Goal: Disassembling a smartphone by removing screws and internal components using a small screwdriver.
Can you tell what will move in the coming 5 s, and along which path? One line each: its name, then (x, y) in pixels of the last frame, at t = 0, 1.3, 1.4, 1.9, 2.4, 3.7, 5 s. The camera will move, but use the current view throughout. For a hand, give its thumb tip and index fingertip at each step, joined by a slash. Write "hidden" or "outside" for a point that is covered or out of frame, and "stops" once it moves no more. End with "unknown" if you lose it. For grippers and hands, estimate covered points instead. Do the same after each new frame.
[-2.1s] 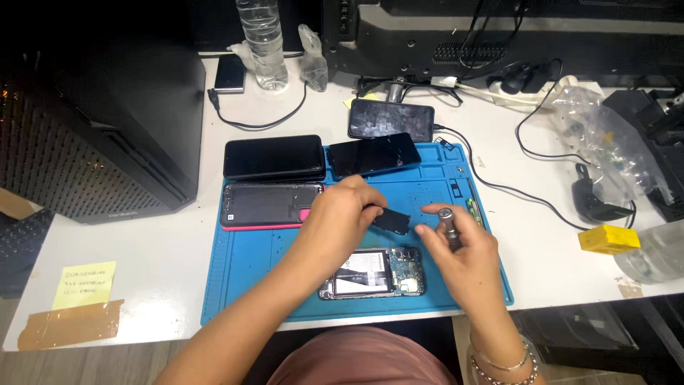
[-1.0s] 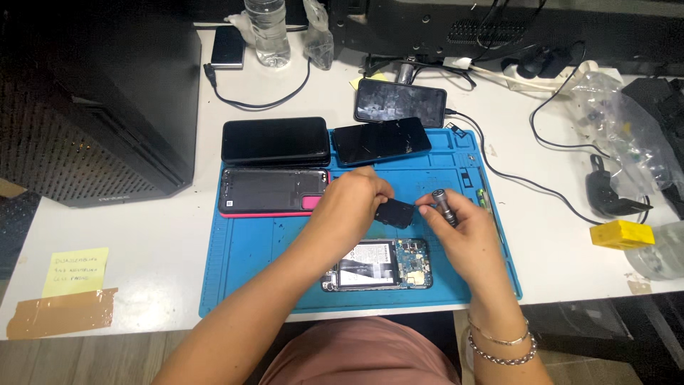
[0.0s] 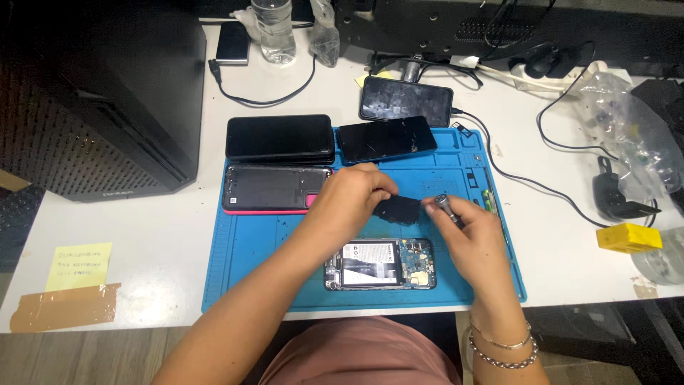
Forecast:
silver precision screwdriver: (449, 211) (466, 210) (470, 210) (475, 207) (473, 210) (479, 203) (483, 206)
flat black motherboard cover plate: (399, 210) (415, 219) (418, 218) (423, 215) (422, 217) (429, 216) (432, 217)
left hand: (384, 194)/(395, 192) (390, 206)/(399, 203) (393, 206)/(400, 202) (395, 197)/(404, 197) (404, 195)/(407, 197) (405, 198)/(408, 199) (406, 191)/(412, 198)
right hand: (431, 207)/(422, 205) (442, 206)/(442, 212) (444, 205)/(445, 211) (449, 204)/(451, 211) (448, 206)/(450, 215) (455, 203)/(457, 209) (458, 205)/(461, 210)

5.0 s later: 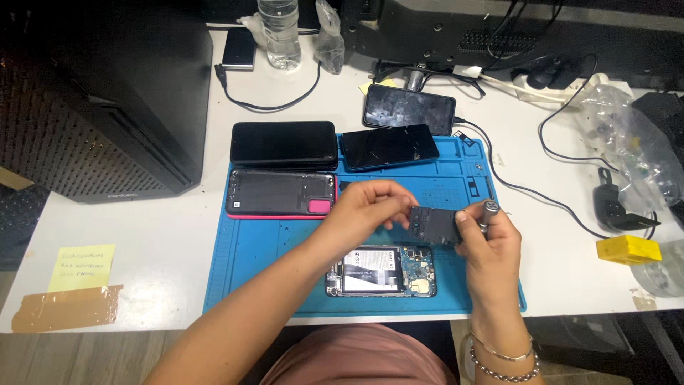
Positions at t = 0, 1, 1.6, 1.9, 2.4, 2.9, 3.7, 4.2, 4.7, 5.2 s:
silver precision screwdriver: (486, 216) (485, 223) (492, 225) (489, 227) (489, 233) (484, 236) (480, 240) (494, 225) (482, 223) (500, 210)
flat black motherboard cover plate: (435, 226) (432, 227) (437, 225) (436, 226) (436, 226) (434, 226) (433, 228) (442, 216) (434, 208) (407, 183)
left hand: (410, 199)/(416, 206) (412, 209)/(414, 207) (414, 205)/(416, 204) (412, 207)/(413, 204) (410, 204)/(413, 204) (409, 208)/(412, 207) (409, 208)/(412, 208) (405, 207)/(415, 201) (411, 206)/(415, 189) (392, 186)/(390, 174)
right hand: (461, 214)/(464, 219) (460, 217)/(461, 226) (466, 215)/(469, 228) (464, 216)/(466, 229) (465, 218)/(468, 230) (458, 222)/(463, 233) (455, 223)/(460, 237) (473, 212)/(473, 225) (462, 213)/(463, 207) (491, 209)/(544, 175)

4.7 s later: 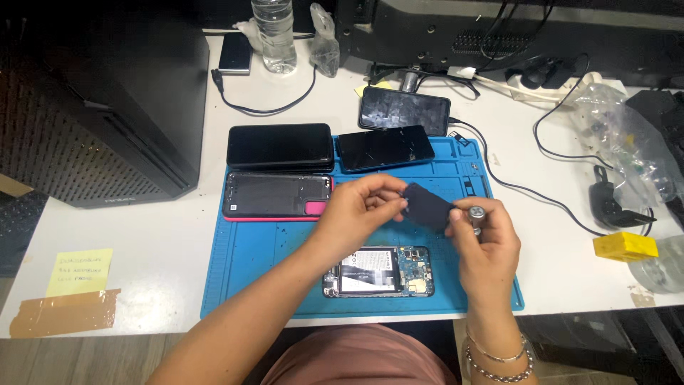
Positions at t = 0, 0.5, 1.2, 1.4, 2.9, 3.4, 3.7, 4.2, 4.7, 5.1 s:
silver precision screwdriver: (476, 221) (492, 208) (491, 210) (491, 210) (496, 209) (497, 211) (495, 210) (469, 210) (483, 207) (511, 242)
flat black motherboard cover plate: (427, 207) (399, 183) (410, 197) stops
left hand: (405, 206)/(408, 189) (386, 187)/(384, 175) (387, 231)/(386, 229) (387, 236)/(387, 239) (402, 223)/(396, 231) (403, 227)/(404, 225) (413, 226)/(406, 229) (401, 297)/(402, 242) (388, 302)/(394, 242) (276, 276)/(249, 226)
right hand: (455, 212)/(457, 206) (483, 208)/(534, 172) (479, 212)/(522, 180) (478, 212)/(524, 182) (478, 214)/(526, 184) (478, 214)/(525, 184) (478, 213)/(525, 184) (471, 218)/(491, 180) (477, 215)/(524, 177) (494, 250)/(561, 223)

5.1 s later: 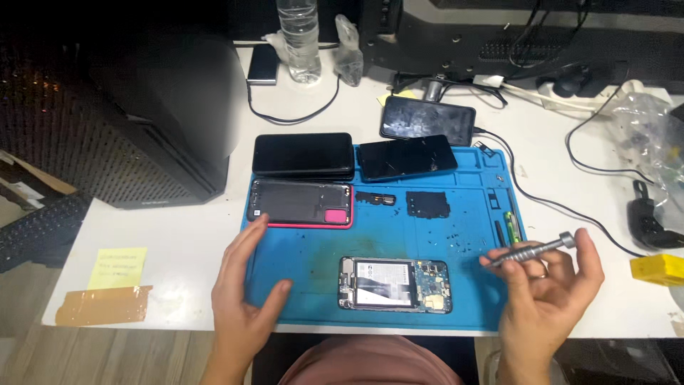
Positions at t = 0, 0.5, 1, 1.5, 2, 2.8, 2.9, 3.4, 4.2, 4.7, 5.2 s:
silver precision screwdriver: (529, 252) (517, 252) (517, 255) stops
narrow black speaker module: (376, 199) (376, 199) (381, 194) (343, 284) stops
left hand: (287, 275)/(263, 226) (353, 236)/(357, 219) (373, 191)/(393, 170) (338, 271)/(342, 260) (334, 272)/(346, 257) (349, 308)/(348, 265) (349, 308)/(350, 265) (349, 309)/(346, 271) (287, 266)/(289, 257) (304, 250)/(306, 253) (334, 258)/(334, 257)
right hand: (510, 260)/(584, 235) (495, 261)/(561, 234) (496, 265)/(563, 237) (495, 263)/(561, 239) (492, 260)/(558, 238) stops

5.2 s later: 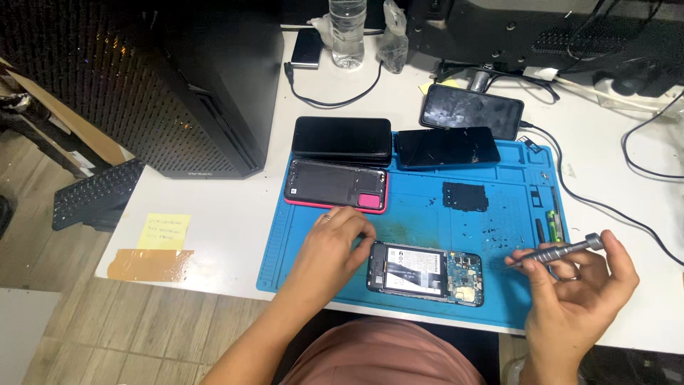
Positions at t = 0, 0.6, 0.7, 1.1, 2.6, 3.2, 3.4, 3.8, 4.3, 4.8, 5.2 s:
silver precision screwdriver: (555, 253) (555, 254) (554, 254) (553, 254) (405, 226) (400, 228) (397, 230) (397, 230) (395, 228) (398, 226) (392, 229)
left hand: (366, 241)/(367, 239) (372, 257)/(371, 258) (372, 259)/(373, 258) (367, 263)/(374, 253) (368, 269)/(369, 256) stops
right hand: (531, 257)/(607, 236) (530, 260)/(606, 238) (530, 259)/(604, 236) (528, 260)/(604, 238) (390, 245)/(427, 199) (384, 247)/(420, 201) (382, 249)/(415, 203) (382, 248)/(415, 204) (381, 248)/(413, 202) (382, 244)/(417, 200) (380, 248)/(409, 202)

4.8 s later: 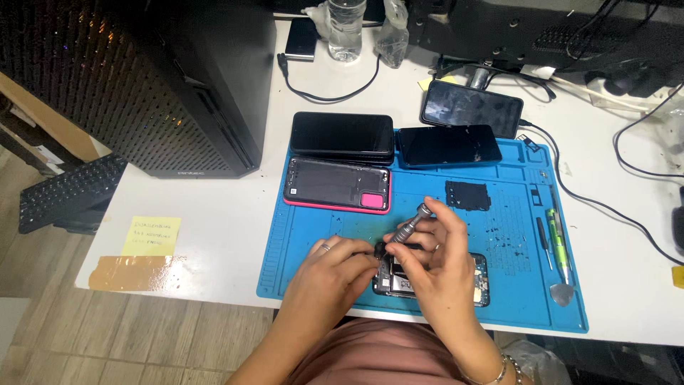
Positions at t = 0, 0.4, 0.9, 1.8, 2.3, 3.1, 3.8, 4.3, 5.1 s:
silver precision screwdriver: (406, 229) (401, 232) (388, 246) (397, 235) (399, 239) (427, 247) (503, 261) stops
left hand: (376, 270)/(375, 264) (376, 271)/(375, 263) (372, 269)/(369, 262) (365, 259)/(365, 259) (357, 253)/(360, 249) (355, 244)/(359, 236) (372, 242)/(371, 246) (388, 284)/(388, 284) (378, 287)/(381, 289)
right hand: (390, 248)/(427, 202) (389, 252)/(418, 205) (378, 261)/(396, 227) (389, 254)/(408, 211) (397, 254)/(410, 214) (410, 260)/(453, 228) (482, 265)/(546, 244) (480, 270)/(540, 247) (480, 269)/(542, 248)

